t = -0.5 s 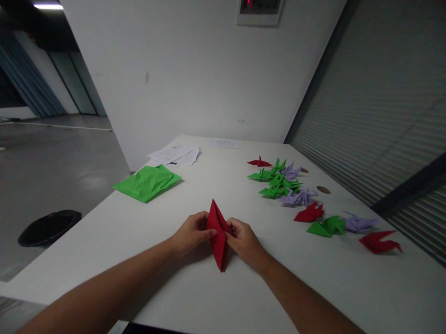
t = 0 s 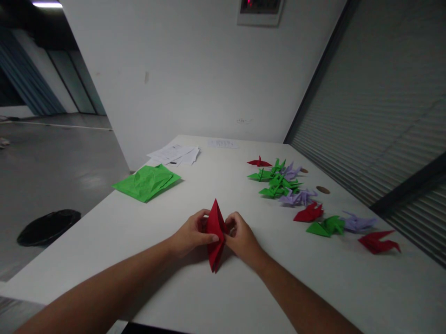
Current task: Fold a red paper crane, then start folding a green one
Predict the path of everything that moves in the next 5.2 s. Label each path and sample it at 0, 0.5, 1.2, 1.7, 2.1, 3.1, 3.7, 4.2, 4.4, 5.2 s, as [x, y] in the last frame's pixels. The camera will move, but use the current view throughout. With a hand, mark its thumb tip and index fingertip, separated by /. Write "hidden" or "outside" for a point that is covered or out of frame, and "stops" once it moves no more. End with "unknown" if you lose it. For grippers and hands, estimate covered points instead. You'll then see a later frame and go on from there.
red origami paper: [216, 235] [217, 234] [222, 224] [226, 217] [229, 214] [223, 234] [225, 238] stops
left hand: [220, 239]/[217, 219] [220, 236]/[212, 213] [219, 233]/[205, 221] [223, 243]/[214, 238] [221, 245]/[214, 240] [213, 240]/[222, 241] [217, 251]/[228, 243] [216, 252]/[229, 243] [216, 253]/[229, 245] [212, 247]/[222, 243]
right hand: [216, 233]/[227, 227] [217, 233]/[224, 223] [227, 221]/[235, 215] [231, 219]/[239, 213] [235, 216]/[244, 213] [229, 230]/[231, 226] [234, 228]/[230, 229] [231, 231]/[226, 231] [229, 233]/[222, 235] [229, 241]/[221, 238]

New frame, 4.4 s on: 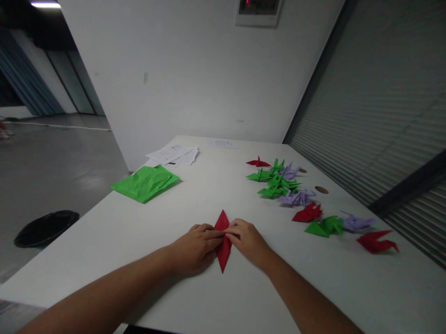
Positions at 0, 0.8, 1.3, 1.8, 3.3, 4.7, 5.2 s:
left hand: [215, 254]/[227, 246] [211, 248]/[220, 244] [211, 249]/[220, 244] [210, 244]/[223, 242] [208, 268]/[221, 252] [213, 278]/[227, 255] [211, 279]/[226, 255]
right hand: [227, 234]/[220, 235] [228, 242]/[219, 238] [230, 243]/[221, 240] [230, 243]/[223, 243] [233, 247]/[223, 251] [244, 249]/[223, 245] [236, 232]/[229, 225]

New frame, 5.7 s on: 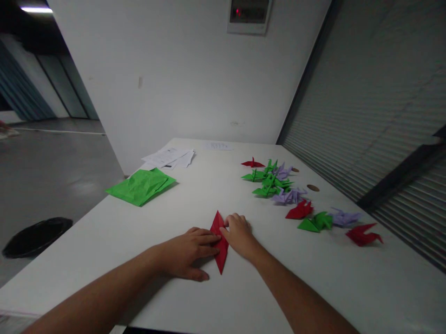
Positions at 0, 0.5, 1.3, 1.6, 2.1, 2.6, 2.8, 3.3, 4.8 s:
red origami paper: [220, 241] [220, 240] [224, 230] [223, 227] [208, 223] [206, 234] [205, 237] [209, 240] [219, 239]
left hand: [206, 284]/[223, 253] [207, 284]/[226, 250] [211, 267]/[226, 239] [211, 251]/[219, 230] [201, 221]/[200, 210] [207, 227]/[195, 220] [207, 230]/[196, 221] [209, 235]/[200, 231] [209, 249]/[219, 239]
right hand: [223, 228]/[225, 227] [225, 227]/[225, 229] [222, 222]/[229, 214] [218, 224]/[220, 222] [213, 235]/[200, 231] [215, 240]/[203, 241] [215, 234]/[211, 231] [212, 234]/[215, 224] [224, 233]/[224, 229]

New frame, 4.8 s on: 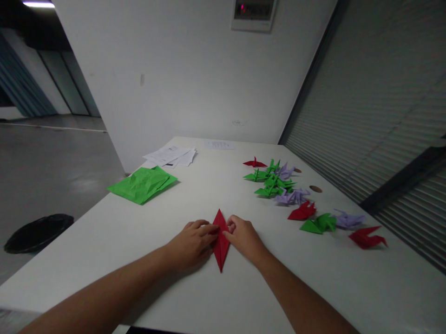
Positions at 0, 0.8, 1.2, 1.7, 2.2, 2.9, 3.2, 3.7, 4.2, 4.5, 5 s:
left hand: [211, 249]/[221, 239] [212, 258]/[225, 244] [212, 258]/[225, 252] [212, 258]/[224, 252] [212, 257]/[226, 251] [208, 253]/[218, 247] [202, 241]/[212, 239] [206, 241]/[220, 241] [209, 251]/[221, 247] [208, 253]/[220, 247] [208, 257]/[219, 251]
right hand: [226, 234]/[226, 229] [229, 233]/[229, 231] [228, 234]/[226, 232] [227, 236]/[221, 232] [225, 238]/[219, 237] [224, 249]/[216, 238] [224, 249]/[217, 240] [224, 249]/[215, 240] [225, 248]/[216, 241] [226, 249]/[219, 241] [224, 257]/[217, 238]

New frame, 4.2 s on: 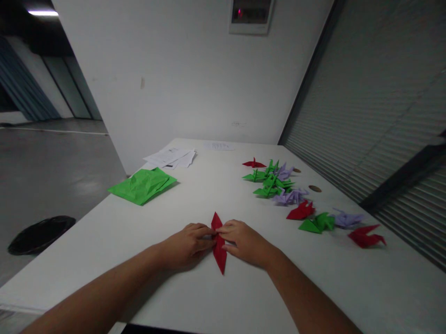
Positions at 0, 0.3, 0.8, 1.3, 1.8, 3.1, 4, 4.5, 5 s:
red origami paper: [219, 242] [218, 242] [218, 242] [218, 243] [218, 243] [221, 221] [209, 230] [206, 228] [205, 228]
left hand: [207, 250]/[219, 246] [206, 252]/[218, 247] [206, 256]/[217, 251] [205, 257]/[217, 251] [205, 255]/[218, 251] [207, 231]/[212, 225] [211, 228]/[202, 211] [209, 225]/[199, 210] [207, 222]/[197, 211]
right hand: [222, 248]/[214, 240] [224, 248]/[217, 241] [222, 256]/[215, 237] [222, 251]/[214, 232] [222, 243]/[215, 234] [221, 220]/[223, 223] [212, 229]/[217, 226] [213, 232]/[213, 224] [214, 236]/[206, 219]

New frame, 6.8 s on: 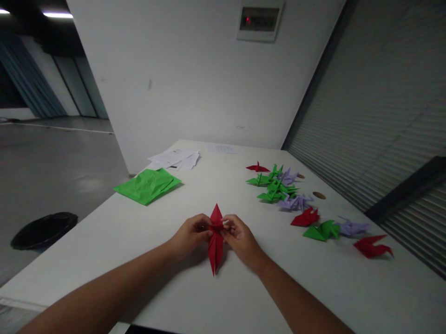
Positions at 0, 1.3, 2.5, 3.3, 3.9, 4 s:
left hand: [216, 234]/[212, 229] [216, 234]/[212, 230] [217, 233]/[206, 231] [217, 243]/[217, 234] [215, 235]/[216, 232] [215, 235]/[215, 232]

